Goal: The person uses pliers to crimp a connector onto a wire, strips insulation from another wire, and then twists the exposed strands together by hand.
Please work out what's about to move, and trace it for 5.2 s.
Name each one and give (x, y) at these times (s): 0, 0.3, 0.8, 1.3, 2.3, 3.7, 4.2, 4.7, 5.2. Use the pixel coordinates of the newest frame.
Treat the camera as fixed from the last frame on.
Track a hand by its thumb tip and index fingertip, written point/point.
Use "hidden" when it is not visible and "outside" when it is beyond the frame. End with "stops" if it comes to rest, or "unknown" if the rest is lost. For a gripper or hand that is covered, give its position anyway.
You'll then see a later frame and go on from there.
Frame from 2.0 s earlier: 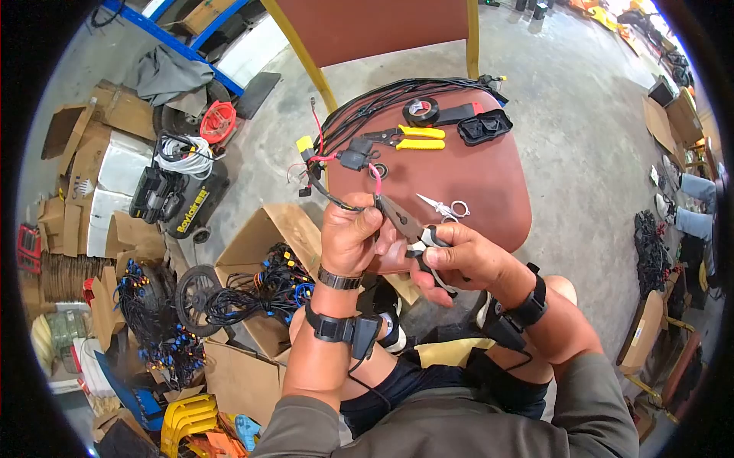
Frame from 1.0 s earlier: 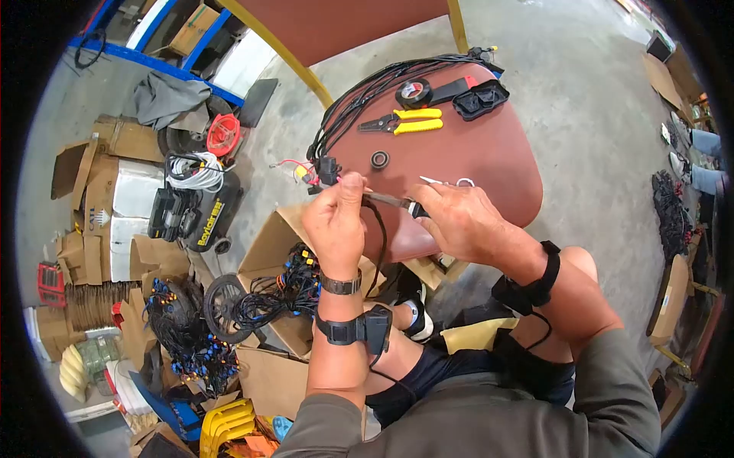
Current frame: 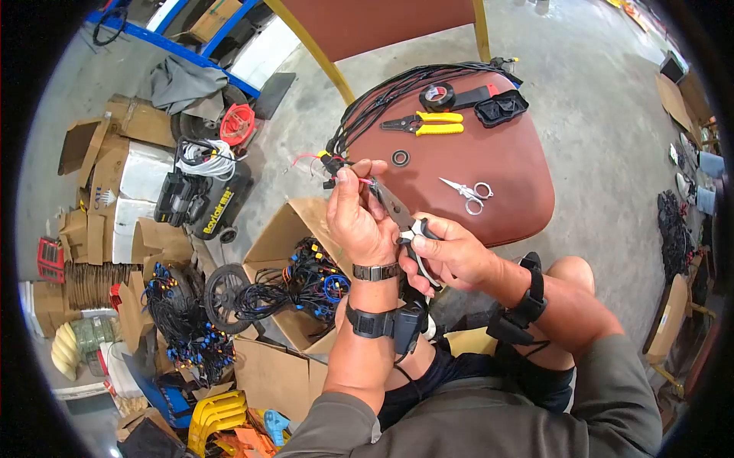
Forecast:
needle-nose pliers with black and grey handles: (411, 229) (407, 225) (433, 206) (438, 208) (425, 208) (417, 209) (420, 192) (413, 199) (408, 212)
black cable with red lead, fuse holder and yellow plug: (369, 184) (366, 177) (386, 182) (395, 187) (390, 185) (376, 179) stops
left hand: (336, 172)/(365, 164) (329, 167)/(358, 156) (371, 168)/(383, 168) (387, 172)/(392, 170) (378, 166)/(388, 169) (354, 171)/(369, 169) (360, 165)/(370, 166) (361, 160)/(370, 157) (351, 161)/(365, 160)
right hand: (414, 239)/(406, 239) (414, 229)/(404, 233) (443, 227)/(436, 204) (450, 226)/(444, 206) (431, 228)/(440, 213) (423, 247)/(422, 181) (443, 214)/(427, 168) (429, 228)/(419, 179) (414, 249)/(403, 207)

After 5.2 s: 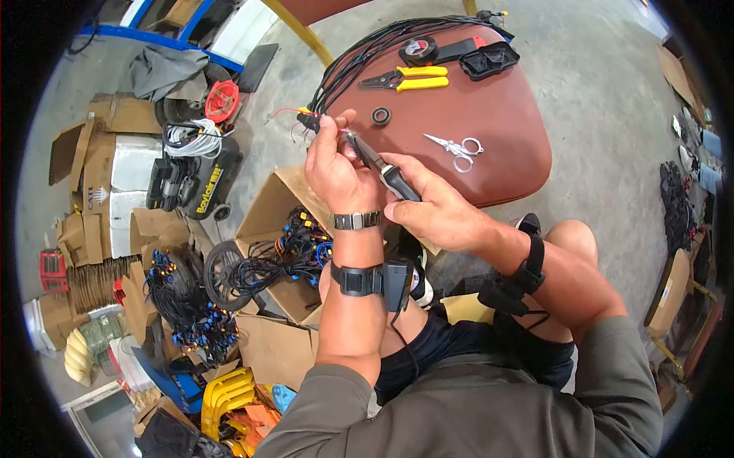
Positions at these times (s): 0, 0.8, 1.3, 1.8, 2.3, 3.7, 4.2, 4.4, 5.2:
needle-nose pliers with black and grey handles: (385, 171) (403, 167) (400, 171) (395, 182) (406, 205) (429, 160) (436, 148) stops
black cable with red lead, fuse holder and yellow plug: (346, 136) (357, 153) (362, 165) (352, 181) (361, 186) (378, 122) (382, 125) (375, 127) (386, 146)
left hand: (322, 122)/(337, 119) (350, 138)/(342, 142) (365, 182)/(358, 157) (353, 194)/(334, 195) (364, 194)/(348, 201) (379, 128)/(368, 140) (382, 137)/(364, 144) (376, 137)/(358, 146) (388, 156)/(374, 163)
right hand: (393, 210)/(381, 166) (432, 188)/(408, 146) (435, 190)/(410, 157) (428, 201)/(405, 169) (426, 237)/(405, 190) (452, 172)/(416, 156) (450, 157)/(436, 135) (443, 178)/(426, 123) (466, 164)/(433, 115)

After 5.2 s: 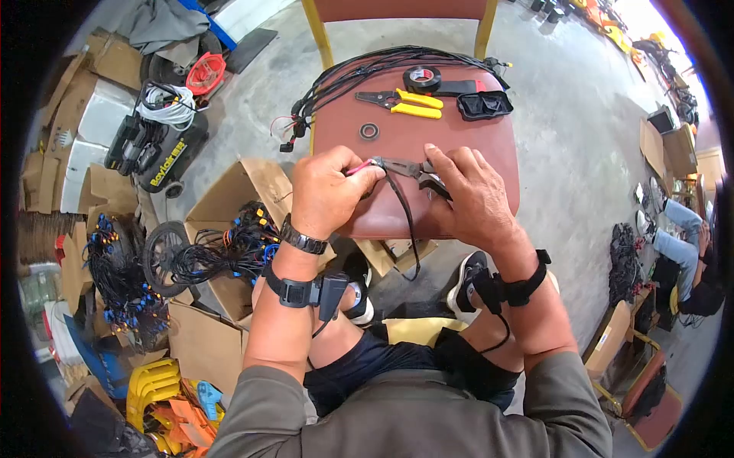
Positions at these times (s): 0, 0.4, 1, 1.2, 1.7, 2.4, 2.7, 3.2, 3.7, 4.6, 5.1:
needle-nose pliers with black and grey handles: (422, 174) (422, 178) (433, 186) (434, 188) (435, 179) (427, 178) (435, 169) (436, 169) (443, 167) (472, 174) (472, 174)
black cable with red lead, fuse holder and yellow plug: (376, 163) (374, 164) (383, 158) (388, 153) (396, 144) (389, 154) (391, 151) (385, 155) (387, 153) (417, 174) (438, 155)
left hand: (375, 173)/(360, 177) (371, 173)/(357, 173) (374, 164)/(364, 168) (386, 163)/(365, 166) (386, 153)/(367, 163) (378, 159)/(376, 149) (376, 163)/(376, 155) (367, 164)/(368, 158) (367, 155)/(365, 149) (386, 164)/(394, 152) (411, 163)/(403, 150)
right hand: (447, 197)/(431, 146) (436, 192)/(425, 156) (429, 214)/(428, 169) (425, 216)/(426, 182) (417, 197)/(410, 187) (424, 200)/(426, 170) (437, 188)/(435, 159) (443, 190)/(435, 157) (463, 180)/(445, 153) (429, 174)/(423, 169) (450, 160)/(443, 158)

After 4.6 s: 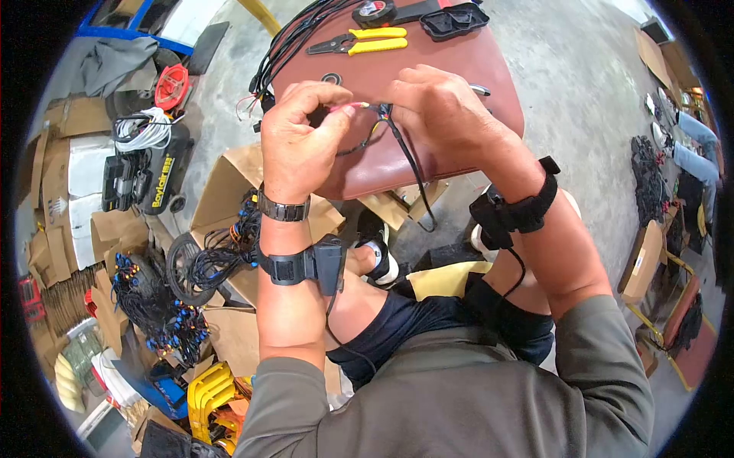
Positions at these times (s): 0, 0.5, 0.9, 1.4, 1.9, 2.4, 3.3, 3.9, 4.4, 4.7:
black cable with red lead, fuse holder and yellow plug: (384, 111) (398, 82) (352, 94) (323, 121) (322, 123) (327, 128) (375, 99) (364, 93) (383, 112) (385, 115)
left hand: (343, 111)/(347, 94) (363, 100)/(347, 88) (354, 61)/(350, 85) (325, 61)/(316, 77) (314, 55)/(306, 76) (307, 55)/(304, 76) (330, 93)/(328, 92) (358, 100)/(358, 90) (372, 120)/(379, 109) (378, 123)/(380, 115)
right hand: (400, 108)/(392, 104) (418, 85)/(410, 84) (368, 99)/(374, 94) (343, 129)/(349, 128) (341, 142)/(351, 141) (347, 151)/(359, 150) (385, 114)/(387, 124) (392, 91)/(382, 103) (396, 75)/(370, 79) (398, 88)/(387, 92)

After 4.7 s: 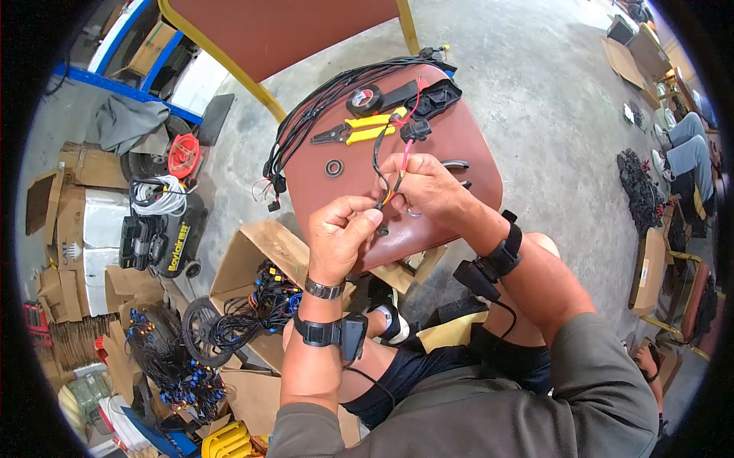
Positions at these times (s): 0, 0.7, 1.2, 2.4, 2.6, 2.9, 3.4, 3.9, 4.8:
black cable with red lead, fuse holder and yellow plug: (380, 206) (375, 202) (365, 187) (288, 171) (341, 175) (372, 189) (429, 172) (421, 244) (440, 315)
left hand: (375, 214)/(376, 207) (373, 199)/(369, 196) (364, 196)/(363, 198) (295, 174)/(297, 177) (337, 173)/(343, 176) (367, 187)/(375, 173) (428, 180)/(427, 169) (410, 233)/(418, 235) (443, 323)/(441, 307)
right hand: (388, 181)/(380, 186) (393, 180)/(392, 188) (391, 180)/(386, 187) (445, 207)/(455, 221) (415, 231)/(418, 233) (439, 219)/(432, 210) (427, 141)/(424, 141) (441, 234)/(440, 240) (462, 282)/(454, 288)

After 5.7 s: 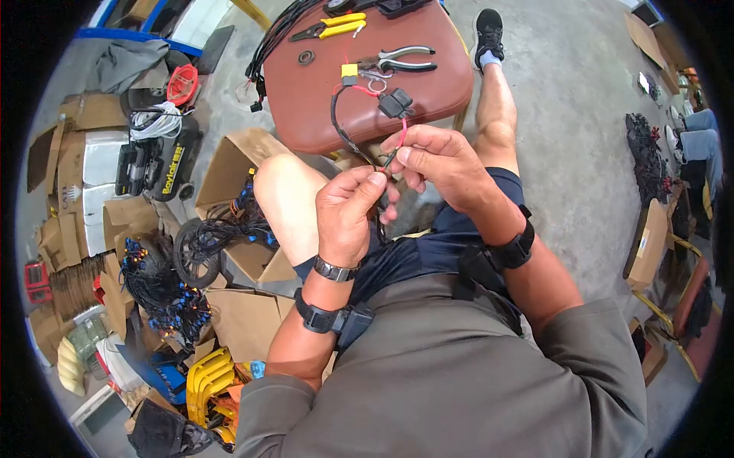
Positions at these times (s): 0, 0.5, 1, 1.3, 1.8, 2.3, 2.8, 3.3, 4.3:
black cable with red lead, fuse holder and yellow plug: (381, 172) (389, 156) (385, 153) (380, 155) (378, 146) (371, 143) (369, 135) (340, 127) (334, 147)
left hand: (377, 175)/(386, 174) (379, 157)/(393, 161) (371, 152)/(385, 157) (363, 152)/(381, 158) (382, 155)/(381, 139) (368, 161)/(373, 146) (368, 153)/(367, 145) (338, 137)/(350, 140) (326, 140)/(344, 137)
right hand: (400, 151)/(386, 150) (410, 141)/(397, 138) (399, 141)/(388, 140) (390, 149)/(377, 147) (388, 126)/(386, 132) (382, 150)/(373, 147) (390, 135)/(380, 129) (350, 124)/(349, 121) (356, 151)/(347, 147)

